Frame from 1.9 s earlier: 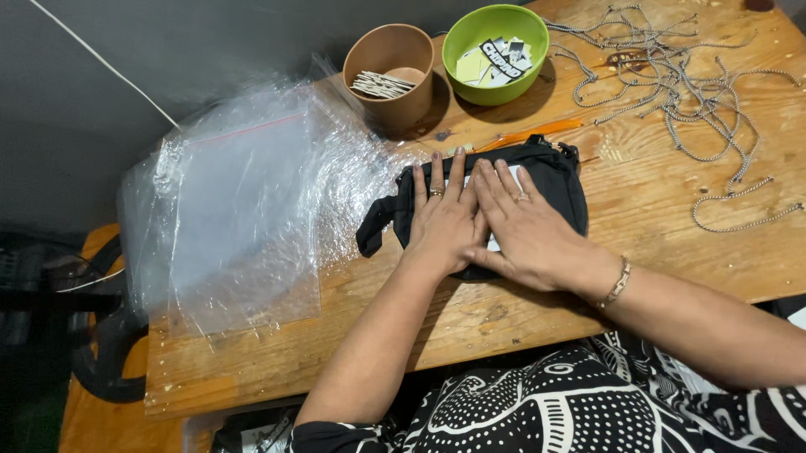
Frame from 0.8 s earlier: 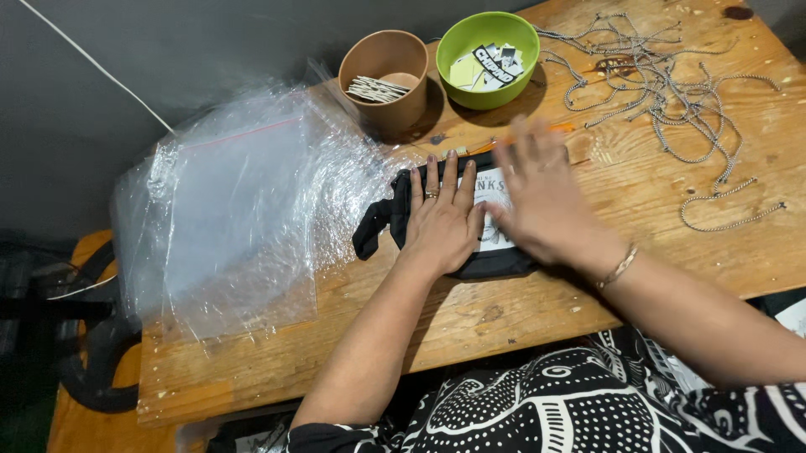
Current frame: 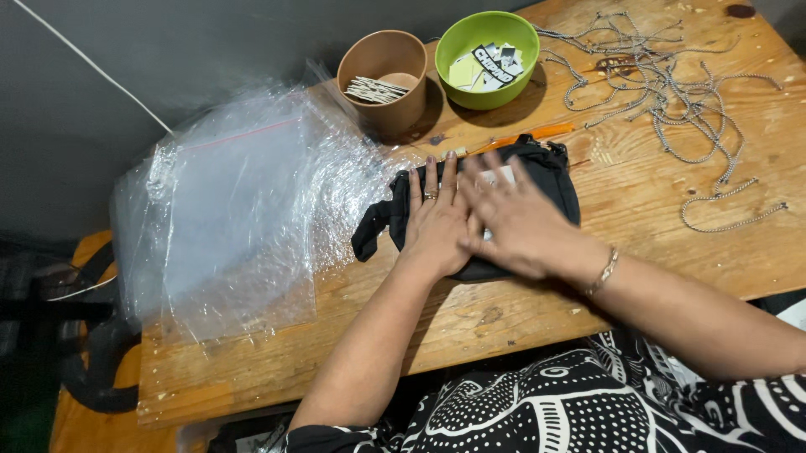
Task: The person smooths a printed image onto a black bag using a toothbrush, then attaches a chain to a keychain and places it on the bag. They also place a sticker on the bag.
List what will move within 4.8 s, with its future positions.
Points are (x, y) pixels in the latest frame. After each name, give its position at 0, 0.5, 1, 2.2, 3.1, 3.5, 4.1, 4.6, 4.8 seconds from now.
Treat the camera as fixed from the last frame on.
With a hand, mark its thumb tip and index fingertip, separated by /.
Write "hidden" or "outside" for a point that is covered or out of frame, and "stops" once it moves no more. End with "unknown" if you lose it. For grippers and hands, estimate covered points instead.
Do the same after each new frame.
left hand: (485, 210)/(471, 167) (448, 194)/(404, 162) (475, 210)/(442, 172) (532, 239)/(493, 181) (502, 225)/(459, 174) (524, 227)/(491, 173) (518, 228)/(490, 176) (516, 224)/(484, 173) (500, 216)/(450, 173)
right hand: (457, 248)/(460, 183) (480, 199)/(492, 143) (481, 201)/(494, 144) (486, 201)/(495, 145) (483, 204)/(494, 145) (490, 203)/(495, 144) (485, 203)/(494, 145) stops

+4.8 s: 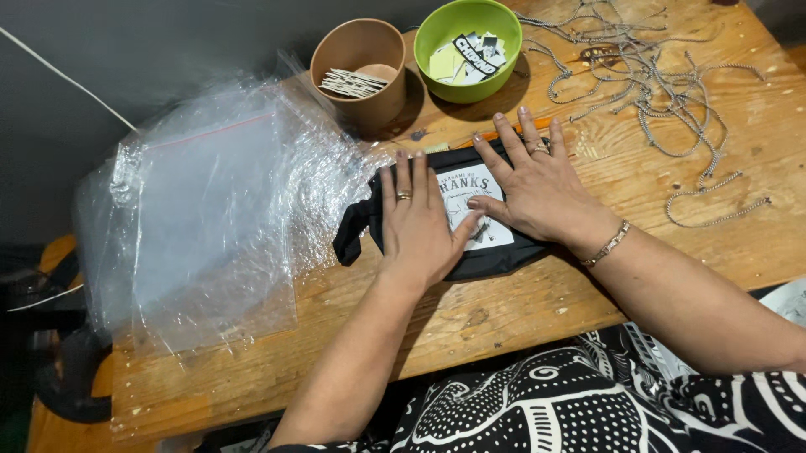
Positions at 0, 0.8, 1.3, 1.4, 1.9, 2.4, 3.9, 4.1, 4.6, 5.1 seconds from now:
skull and crossbones keychain charm: hidden hidden hidden hidden hidden hidden (366, 59) (370, 47) (451, 182) (455, 201)
left hand: (484, 215)/(432, 170) (491, 235)/(457, 173) (482, 235)/(455, 172) (488, 235)/(456, 174) (487, 235)/(459, 172) (496, 230)/(459, 174) (494, 225)/(462, 169) (490, 226)/(458, 168) (392, 180)/(427, 171) (444, 192)/(439, 180)
right hand: (467, 204)/(475, 140) (452, 252)/(455, 179) (446, 280)/(445, 196) (459, 264)/(459, 183) (447, 281)/(451, 202) (499, 181)/(507, 172) (356, 50)/(388, 69) (367, 27)/(384, 33) (471, 181)/(461, 181) (469, 190)/(463, 170)

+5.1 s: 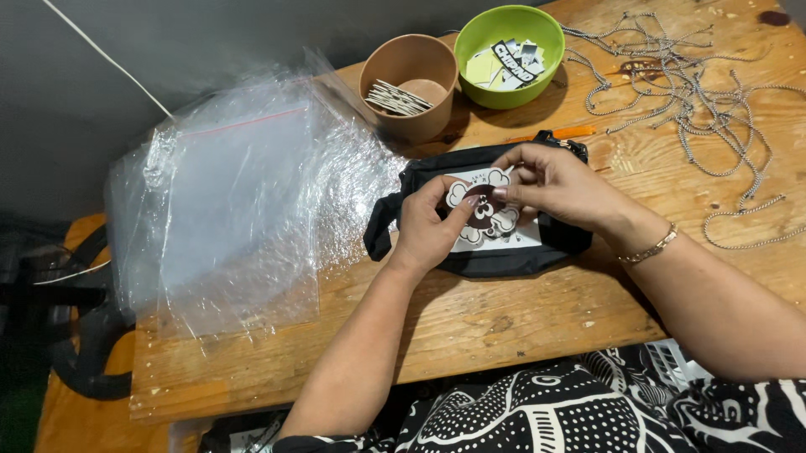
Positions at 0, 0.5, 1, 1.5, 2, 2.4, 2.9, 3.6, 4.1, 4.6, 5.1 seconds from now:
skull and crossbones keychain charm: (484, 206) (479, 189) (481, 219) (486, 227) (487, 227) (489, 222) (491, 224) (482, 211) (487, 210) (484, 211) (483, 220)
small metal ball chain: hidden hidden hidden hidden hidden (503, 196) (487, 195) (496, 180) (485, 189) (486, 191) hidden
left hand: (474, 197)/(469, 185) (470, 192)/(465, 188) (469, 195)/(467, 182) (477, 201)/(479, 199) (478, 202)/(480, 193) (478, 200)/(480, 187) (484, 202)/(483, 183) (470, 188)/(465, 176) (475, 191)/(471, 174) (474, 189)/(474, 177) (480, 192)/(484, 181)
right hand: (498, 197)/(493, 176) (495, 207)/(504, 199) (501, 211)/(501, 210) (616, 99)/(665, 62) (581, 108)/(585, 104) (504, 193)/(499, 187) (493, 195)/(491, 192) (512, 178)/(505, 176) (495, 188)/(499, 185) (491, 192)/(494, 187) (488, 200)/(499, 202)

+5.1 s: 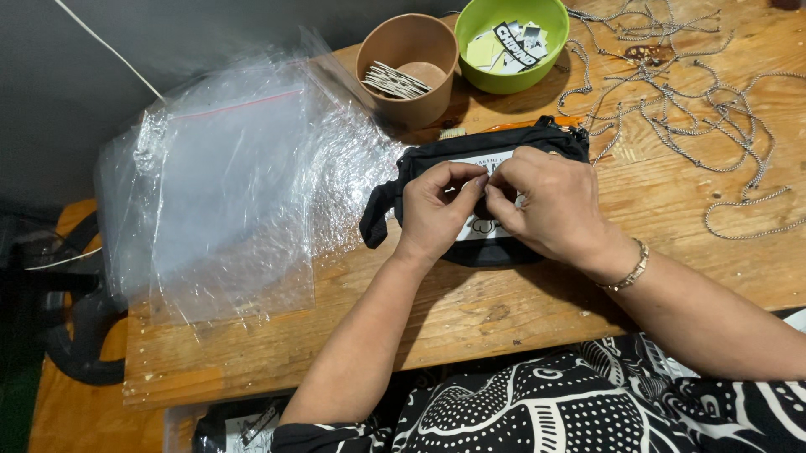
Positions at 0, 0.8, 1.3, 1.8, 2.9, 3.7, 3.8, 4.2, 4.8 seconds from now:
skull and crossbones keychain charm: (482, 208) (486, 207) (489, 207) (493, 207) (490, 207) (492, 222) (494, 221) (496, 220) (500, 226)
small metal ball chain: hidden hidden (505, 182) (486, 180) (480, 176) (492, 171) stops
left hand: (480, 179)/(484, 168) (483, 182)/(489, 170) (482, 183)/(488, 171) (484, 174)/(490, 177) (445, 159)/(456, 161) (454, 160)/(461, 164) (455, 158)/(462, 162) (461, 160)/(466, 164) (465, 160)/(471, 165)
right hand: (488, 187)/(499, 189) (492, 179)/(501, 181) (495, 183)/(499, 168) (494, 180)/(490, 175) (495, 182)/(494, 174) (514, 177)/(489, 164) (507, 183)/(490, 167) (506, 171)/(495, 162) (523, 182)/(494, 158)

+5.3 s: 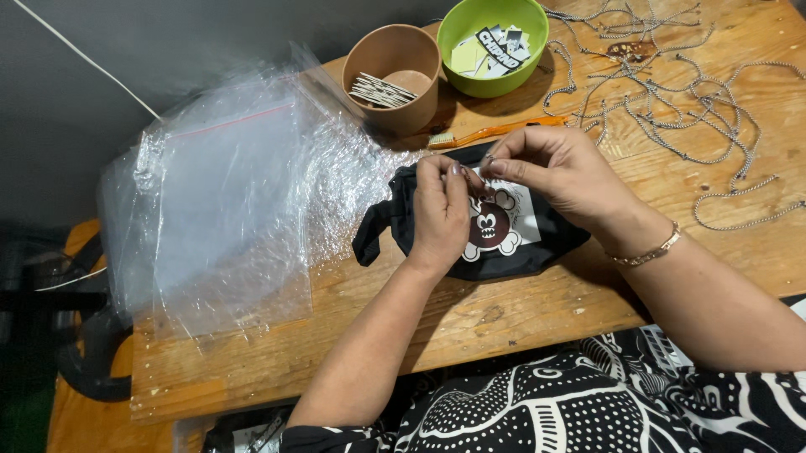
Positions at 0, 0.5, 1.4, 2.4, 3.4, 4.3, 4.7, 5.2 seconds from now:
black pouch with white print: (491, 211) (491, 211) (491, 211) (495, 213) (486, 218) (481, 219) stops
skull and crossbones keychain charm: (489, 225) (487, 228) (486, 230) (516, 219) (502, 218) stops
small metal ball chain: (479, 179) (475, 177) (468, 173) (508, 175) hidden hidden hidden hidden
left hand: (451, 164)/(458, 168) (453, 166)/(454, 172) (437, 166)/(445, 167) (503, 201)/(494, 176) (529, 151)/(527, 147) (518, 134)/(501, 140) stops
right hand: (487, 169)/(488, 168) (466, 188)/(462, 181) (502, 155)/(474, 144) (510, 162)/(508, 155) (526, 189)/(526, 188) (524, 189)/(527, 191) (521, 190)/(525, 193) (520, 185)/(520, 183)

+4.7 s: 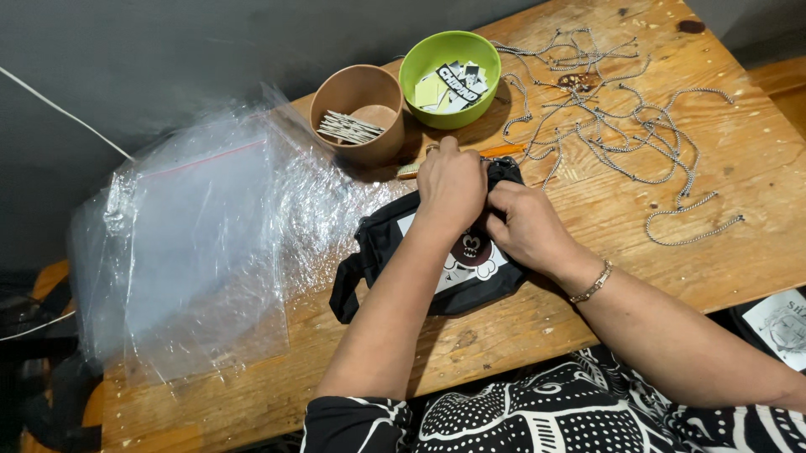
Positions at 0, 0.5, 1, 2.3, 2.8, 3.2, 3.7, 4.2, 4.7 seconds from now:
skull and crossbones keychain charm: (471, 247) (472, 246) (472, 247) (478, 240) (485, 224) (485, 223) (486, 222) (491, 216) (489, 214)
small metal ball chain: hidden hidden hidden (484, 192) (485, 182) (487, 182) (485, 175) stops
left hand: (488, 164)/(471, 168) (482, 162)/(473, 170) (482, 163)/(466, 178) (484, 155)/(479, 156) (485, 156)/(482, 159) (480, 153)/(481, 157) stops
right hand: (489, 216)/(493, 218) (487, 212)/(487, 210) (489, 213)/(489, 212) (493, 188)/(482, 178) (491, 168)/(482, 162) (492, 163)/(506, 152) (488, 166)/(483, 155) (501, 157)/(494, 149) (495, 167)/(493, 160)

